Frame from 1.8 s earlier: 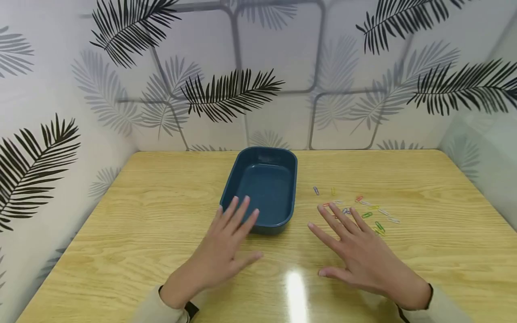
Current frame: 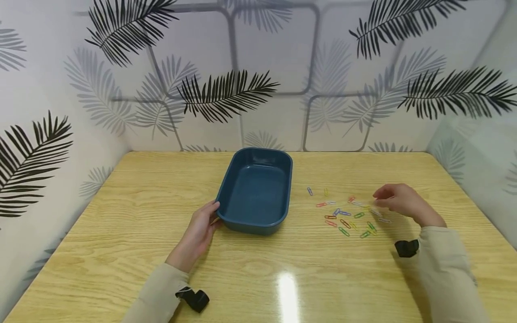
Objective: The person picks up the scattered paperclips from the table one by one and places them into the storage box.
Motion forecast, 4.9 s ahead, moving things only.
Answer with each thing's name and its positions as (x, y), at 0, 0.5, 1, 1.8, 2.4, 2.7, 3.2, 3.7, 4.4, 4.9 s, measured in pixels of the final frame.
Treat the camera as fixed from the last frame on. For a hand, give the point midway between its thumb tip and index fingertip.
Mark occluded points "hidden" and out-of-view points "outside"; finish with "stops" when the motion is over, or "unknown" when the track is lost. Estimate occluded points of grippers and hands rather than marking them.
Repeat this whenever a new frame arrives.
white paperclip: (376, 214) (376, 212) (380, 204) (346, 180) (319, 188) (307, 188) (289, 197) (283, 199) (264, 221) (264, 221)
right hand: (365, 196) (369, 208) (370, 200) (339, 176) (315, 181) (303, 184) (288, 190) (284, 194) stops

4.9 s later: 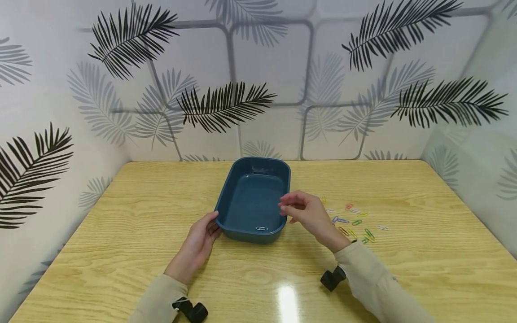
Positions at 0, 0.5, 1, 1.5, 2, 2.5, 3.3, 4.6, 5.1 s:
white paperclip: (383, 227) (383, 227) (383, 227) (383, 227) (383, 227) (383, 228) (379, 219) (344, 188) (321, 195)
right hand: (281, 201) (298, 194) (331, 183) (356, 191) (371, 213) (373, 217) (369, 213) (338, 183) (318, 191)

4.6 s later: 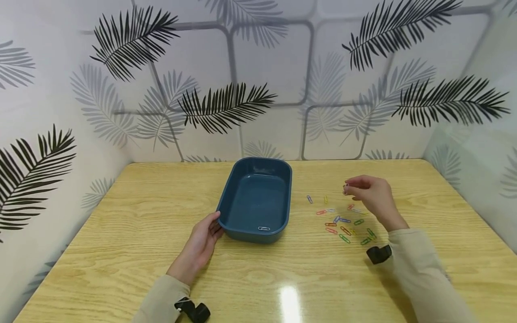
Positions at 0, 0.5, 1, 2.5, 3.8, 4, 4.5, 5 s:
white paperclip: (346, 188) (322, 194) (302, 201) hidden hidden hidden hidden hidden
right hand: (340, 183) (319, 190) (300, 199) (281, 208) (308, 192) (316, 193) (333, 200) (337, 211)

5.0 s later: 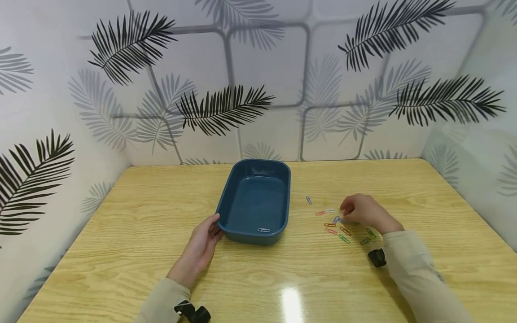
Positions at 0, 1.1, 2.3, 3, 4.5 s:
blue paperclip: (342, 220) (323, 205) (273, 197) (265, 203) hidden
right hand: (336, 211) (318, 198) (273, 189) (266, 194) (276, 198)

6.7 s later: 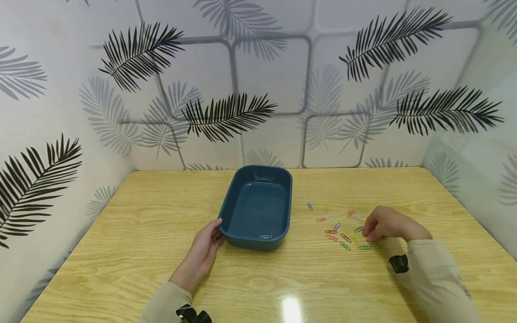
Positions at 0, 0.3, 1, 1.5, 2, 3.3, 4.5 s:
yellow paperclip: (369, 240) (362, 231) (358, 225) (334, 222) (304, 225) (263, 215) (260, 229)
right hand: (359, 232) (355, 226) (350, 216) (328, 213) (300, 217) (260, 206) (272, 184)

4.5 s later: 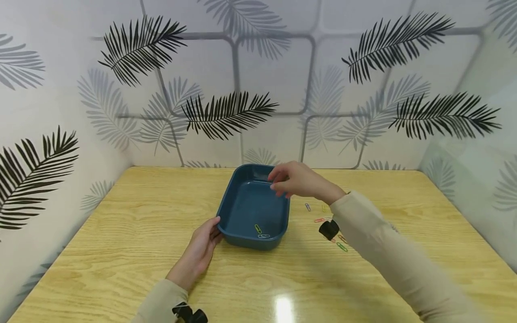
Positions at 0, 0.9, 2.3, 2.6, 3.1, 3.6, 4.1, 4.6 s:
green paperclip: (376, 248) (376, 248) (376, 248) (376, 248) (376, 248) (373, 244) (371, 238) (369, 232)
right hand: (271, 183) (303, 183) (352, 210) (363, 222) (370, 239) (367, 237) (364, 232) (361, 226)

